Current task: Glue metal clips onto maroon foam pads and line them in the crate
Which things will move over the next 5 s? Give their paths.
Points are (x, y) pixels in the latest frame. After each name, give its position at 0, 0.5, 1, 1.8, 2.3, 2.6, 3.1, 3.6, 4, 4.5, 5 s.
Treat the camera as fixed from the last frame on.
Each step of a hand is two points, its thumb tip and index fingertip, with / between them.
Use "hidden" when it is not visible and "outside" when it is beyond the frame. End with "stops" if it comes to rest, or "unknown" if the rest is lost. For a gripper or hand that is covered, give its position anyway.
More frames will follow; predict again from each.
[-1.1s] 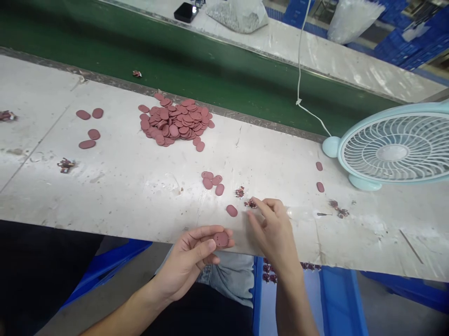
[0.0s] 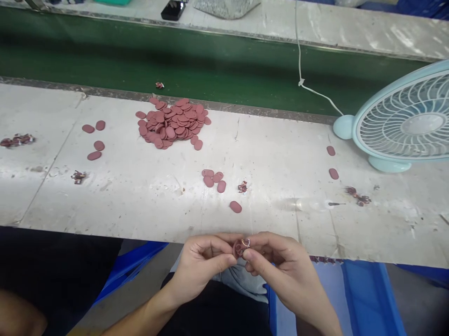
maroon oval foam pad: (239, 248) (240, 245) (244, 245) (351, 279) (310, 281) (309, 278) (309, 278) (311, 280) (307, 277) hidden hidden
metal clip: (245, 244) (247, 241) (251, 241) (362, 290) (315, 287) (314, 285) (314, 283) (315, 283) (312, 280) hidden hidden
maroon oval foam pad: (235, 206) (235, 206) (235, 206) (236, 207) (237, 212) (232, 218) (230, 219) (215, 218) (219, 228) (227, 223) (219, 220)
metal clip: (160, 85) (160, 85) (160, 85) (160, 85) (160, 85) (160, 85) (160, 85) (160, 85) (160, 85) (160, 85) (276, 82)
left hand: (238, 256)/(236, 258) (237, 253)/(238, 256) (241, 251)/(241, 252) (237, 217)/(240, 210) (242, 222)/(243, 211) (235, 225)/(240, 219) (236, 221)/(239, 213) (214, 217)/(220, 212) (217, 224)/(221, 220) (227, 223)/(230, 217) (220, 223)/(226, 213)
right hand: (244, 250)/(237, 242) (246, 254)/(240, 245) (249, 252)/(245, 246) (359, 288)/(355, 282) (307, 280)/(309, 277) (305, 277)/(309, 275) (304, 277)/(308, 274) (310, 282)/(312, 280) (304, 273)/(303, 277) (284, 217)/(273, 219) (261, 77)/(269, 74)

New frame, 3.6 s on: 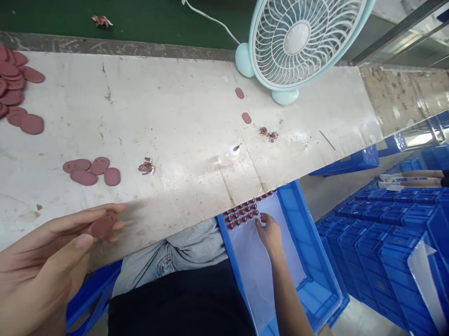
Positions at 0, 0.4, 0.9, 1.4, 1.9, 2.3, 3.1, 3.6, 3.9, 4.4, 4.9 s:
translucent glue bottle: (230, 156) (230, 156) (230, 156) (230, 156) (230, 156) (233, 155) (196, 207) (181, 220) (170, 229) (139, 254) (163, 240)
maroon oval foam pad: (103, 225) (113, 234) (102, 229) (52, 246) (59, 234) (68, 236) (91, 250) (91, 255) stops
metal clip: (102, 21) (102, 21) (102, 21) outside (157, 203) stops
left hand: (94, 227)/(103, 215) (100, 233)/(107, 225) (105, 228)/(115, 216) (68, 241)/(96, 216) (74, 232)/(97, 214) (75, 237)/(89, 220) (109, 246)/(113, 241) (111, 255)/(121, 234) (112, 255)/(123, 233) (111, 257)/(122, 235) (111, 255)/(118, 235)
right hand: (257, 218)/(259, 215) (249, 215)/(250, 218) (167, 188)/(166, 194) outside (140, 166)/(137, 156) (239, 152)/(223, 144) (170, 214)/(170, 203) unknown

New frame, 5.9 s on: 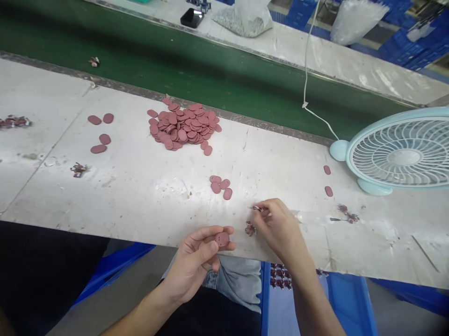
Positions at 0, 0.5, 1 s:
maroon oval foam pad: (222, 240) (240, 251) (243, 253)
metal clip: (260, 210) (249, 248) (251, 249)
left hand: (219, 242)/(223, 230) (234, 259)/(234, 245) (239, 259)/(240, 263)
right hand: (257, 211)/(255, 208) (244, 253)/(244, 251) (249, 258)/(249, 254)

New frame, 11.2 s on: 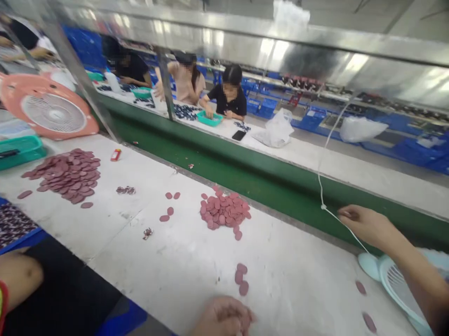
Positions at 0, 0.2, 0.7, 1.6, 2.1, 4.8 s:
maroon oval foam pad: (246, 317) (242, 325) (203, 309) (211, 299) (246, 335) outside
metal clip: (344, 214) (291, 275) (267, 334) stops
metal clip: (191, 166) (191, 166) (191, 166) (255, 254) (277, 331) (277, 331)
left hand: (241, 323)/(246, 322) (243, 329)/(247, 325) (213, 315)/(218, 308) (210, 306)/(212, 296) outside/(245, 324) outside
right hand: (337, 218)/(336, 218) (297, 286)/(289, 281) (237, 228)/(239, 223) (256, 262)/(253, 261) outside unknown

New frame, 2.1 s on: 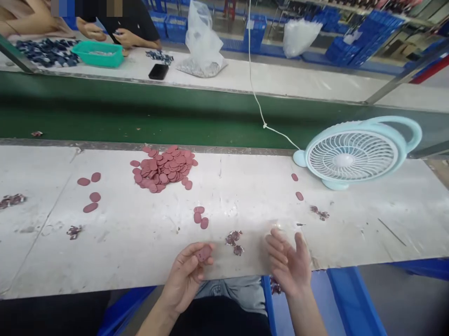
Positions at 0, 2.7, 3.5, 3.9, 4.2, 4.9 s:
translucent glue bottle: (286, 227) hidden (286, 215) stops
maroon oval foam pad: (203, 253) (235, 247) (211, 242) (211, 242) (224, 248) (233, 251)
metal clip: (236, 235) (236, 235) (236, 233) (244, 231) (243, 251) (239, 249)
left hand: (200, 256)/(203, 246) (232, 246)/(238, 238) (206, 241)/(212, 233) (208, 243)/(213, 234) (221, 249)/(224, 238) (230, 258)/(228, 248)

